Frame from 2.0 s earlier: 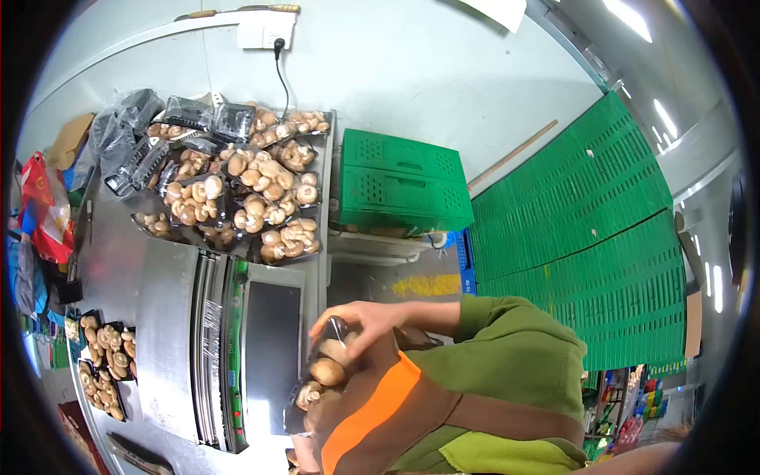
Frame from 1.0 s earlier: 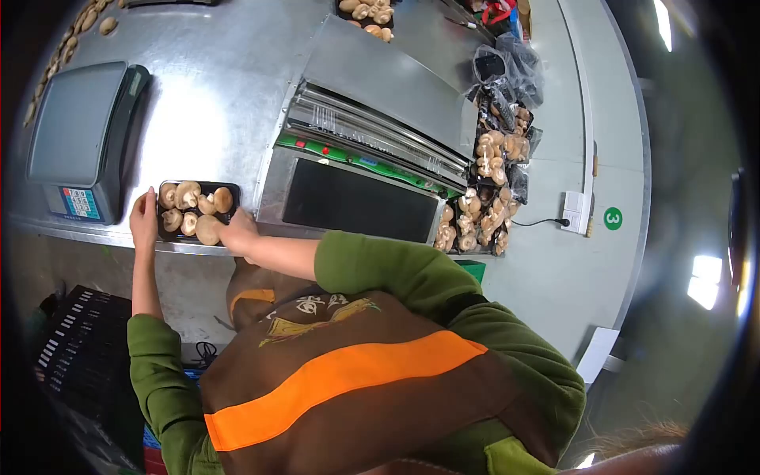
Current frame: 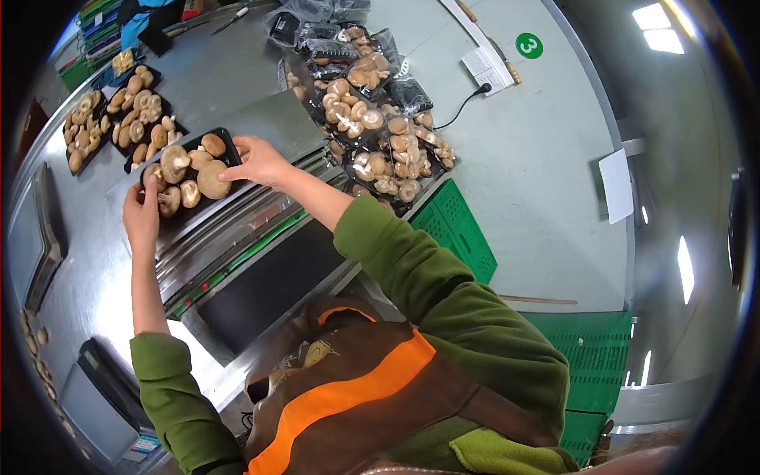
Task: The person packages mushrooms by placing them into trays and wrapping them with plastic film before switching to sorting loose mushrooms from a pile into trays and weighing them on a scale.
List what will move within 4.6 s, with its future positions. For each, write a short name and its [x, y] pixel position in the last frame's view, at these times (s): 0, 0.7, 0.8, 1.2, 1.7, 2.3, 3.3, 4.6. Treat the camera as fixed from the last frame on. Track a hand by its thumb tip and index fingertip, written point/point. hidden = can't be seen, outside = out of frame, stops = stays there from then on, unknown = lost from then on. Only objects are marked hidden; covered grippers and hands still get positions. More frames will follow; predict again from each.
black tray of mushrooms: [190, 175] [200, 181] [200, 181] [200, 181] [203, 183] [205, 183] [299, 294] [376, 121]
clear plastic wrapping film: [243, 232] [230, 231] [224, 236] [168, 116] [198, 173] [214, 195] [258, 220] [258, 220]
left hand: [150, 180]/[144, 187] [179, 264]/[177, 279] [174, 263]/[175, 281] [75, 172]/[93, 153] [185, 208]/[162, 166] [148, 210]/[162, 227] [256, 283]/[250, 295] [266, 274]/[276, 258]
right hand: [220, 183]/[229, 144] [274, 189]/[283, 193] [285, 183]/[291, 199] [279, 49]/[248, 66] [221, 114]/[220, 132] [269, 134]/[268, 150] [355, 265]/[356, 270] [411, 139]/[394, 138]

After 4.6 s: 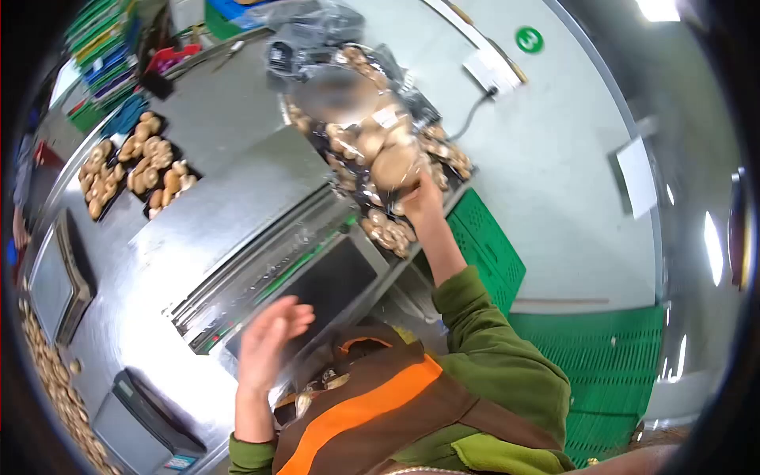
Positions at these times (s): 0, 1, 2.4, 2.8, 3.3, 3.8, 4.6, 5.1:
black tray of mushrooms: [382, 145] [374, 106] [374, 106] [374, 106] [374, 106] [374, 106] hidden hidden
black tray of mushrooms: [170, 189] [153, 172] [209, 228] [209, 228] [208, 234] [215, 238] [321, 325] [351, 315]
clear plastic wrapping film: [267, 267] [267, 267] [217, 261] [202, 214] [211, 228] [229, 240] [272, 251] [272, 251]
left hand: [277, 320]/[287, 302] [126, 192]/[129, 188] [136, 306]/[143, 320] [164, 237]/[162, 223] [189, 265]/[154, 224] [158, 265]/[174, 276] [261, 333]/[263, 346] [298, 295]/[305, 292]
right hand: [415, 164]/[398, 164] [163, 140]/[171, 149] [285, 176]/[296, 191] [218, 153]/[217, 172] [238, 172]/[244, 195] [274, 178]/[270, 192] [368, 286]/[372, 293] [392, 299]/[385, 303]

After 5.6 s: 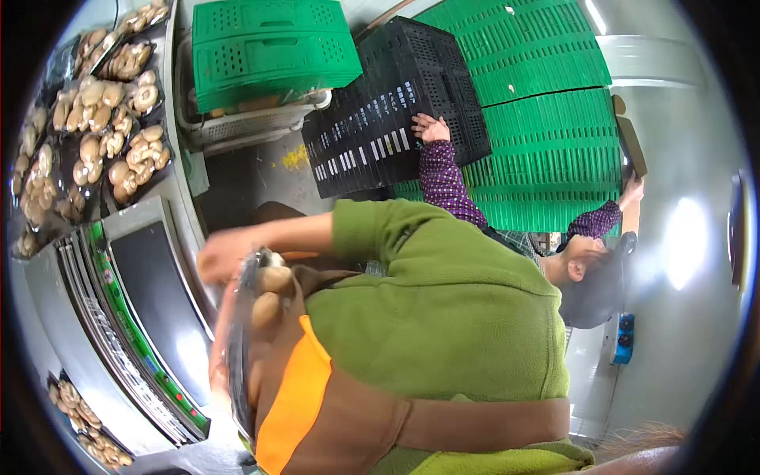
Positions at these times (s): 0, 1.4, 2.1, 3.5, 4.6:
black tray of mushrooms: [259, 332] [117, 79] hidden hidden hidden
clear plastic wrapping film: [119, 344] [119, 344] [119, 344] [119, 344] [92, 389]
left hand: [226, 316]/[223, 282] [153, 394]/[141, 379] [131, 448]/[129, 441] [143, 438]/[141, 439] [109, 441]/[104, 430]
right hand: [324, 153]/[303, 162] [155, 65]/[156, 71] unknown

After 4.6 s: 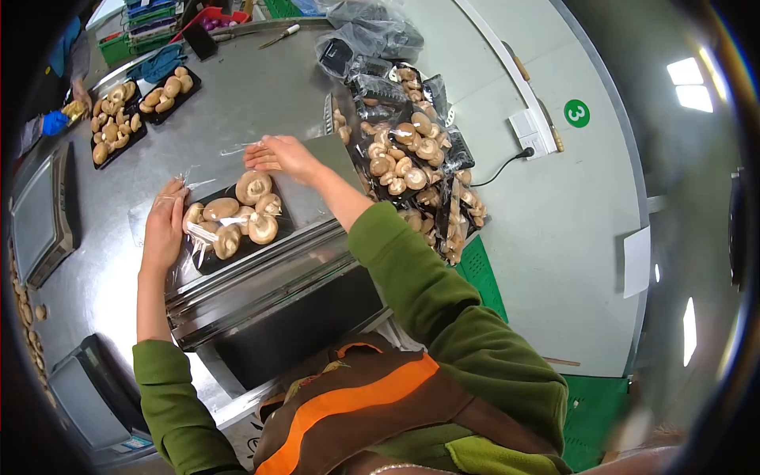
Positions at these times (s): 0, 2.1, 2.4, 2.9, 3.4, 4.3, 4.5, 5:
black tray of mushrooms: [233, 218] [321, 334] [339, 411] [405, 297] [396, 149] stops
black tray of mushrooms: [115, 135] [115, 135] [115, 135] [115, 135] [115, 135] [112, 161] [119, 154] [238, 202]
clear plastic wrapping film: [226, 196] [249, 252] stops
left hand: [177, 195]/[183, 189] [292, 321]/[292, 316] [315, 371]/[320, 370] [386, 357]/[387, 354] [90, 240]/[96, 236] [89, 187]/[89, 186] [86, 191]/[86, 187] [191, 219]/[188, 217]
right hand: [268, 126]/[251, 141] [363, 338]/[356, 337] [375, 403]/[362, 401] [448, 312]/[443, 303] [372, 184]/[375, 177] [141, 149]/[143, 145] [156, 142]/[160, 141] [285, 207]/[296, 204]

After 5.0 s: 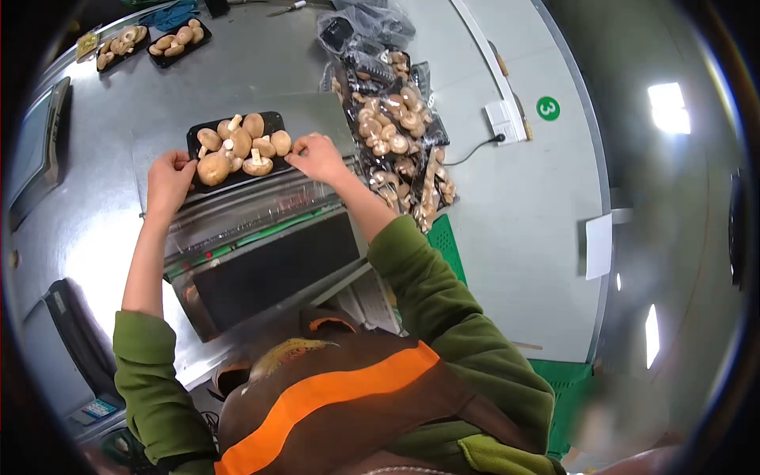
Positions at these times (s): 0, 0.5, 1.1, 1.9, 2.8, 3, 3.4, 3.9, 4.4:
left hand: [193, 160]/[188, 160] [60, 388]/[57, 380] outside [107, 288]/[113, 283] [156, 88]/[157, 111] [145, 96]/[149, 110] [24, 238]/[23, 208] unknown
right hand: [287, 157]/[296, 156] [381, 211]/[373, 218] [322, 339]/[318, 326] [272, 298]/[272, 298] [359, 228]/[354, 240] [358, 228]/[356, 236] [228, 195]/[237, 185] unknown

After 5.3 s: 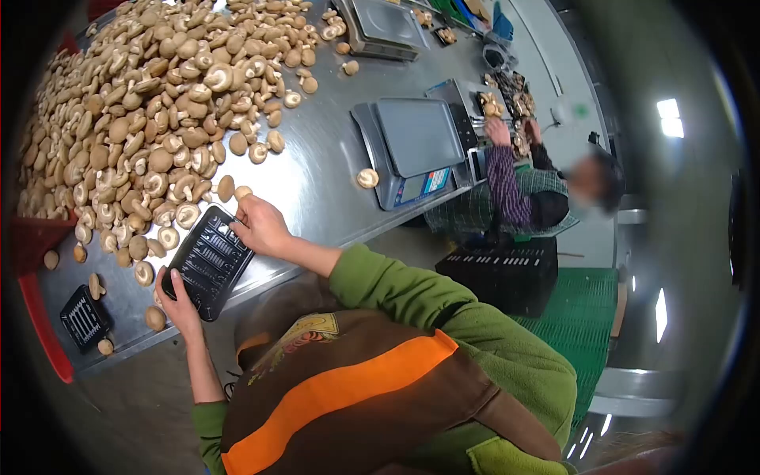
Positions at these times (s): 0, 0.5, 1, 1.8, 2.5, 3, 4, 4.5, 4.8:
single black plastic tray: hidden hidden [322, 208] [363, 164] [432, 106] [346, 136] [284, 196] [253, 139] [261, 136]
handful of loose mushrooms: hidden hidden hidden hidden hidden hidden [206, 195] [217, 140] [220, 149]
left hand: [172, 272]/[164, 267] [173, 269]/[162, 262] [162, 245]/[153, 232] [293, 198]/[293, 197] [356, 155]/[365, 166] [336, 168]/[338, 169] [205, 190]/[214, 205] [217, 126]/[202, 148] [226, 134]/[217, 144]
right hand: [235, 226]/[244, 220] [236, 223]/[246, 220] [351, 196]/[359, 189] [387, 152]/[382, 154] [461, 109]/[456, 118] [371, 111]/[368, 104] [316, 181]/[317, 184] [277, 108]/[277, 106] [285, 129]/[281, 122]

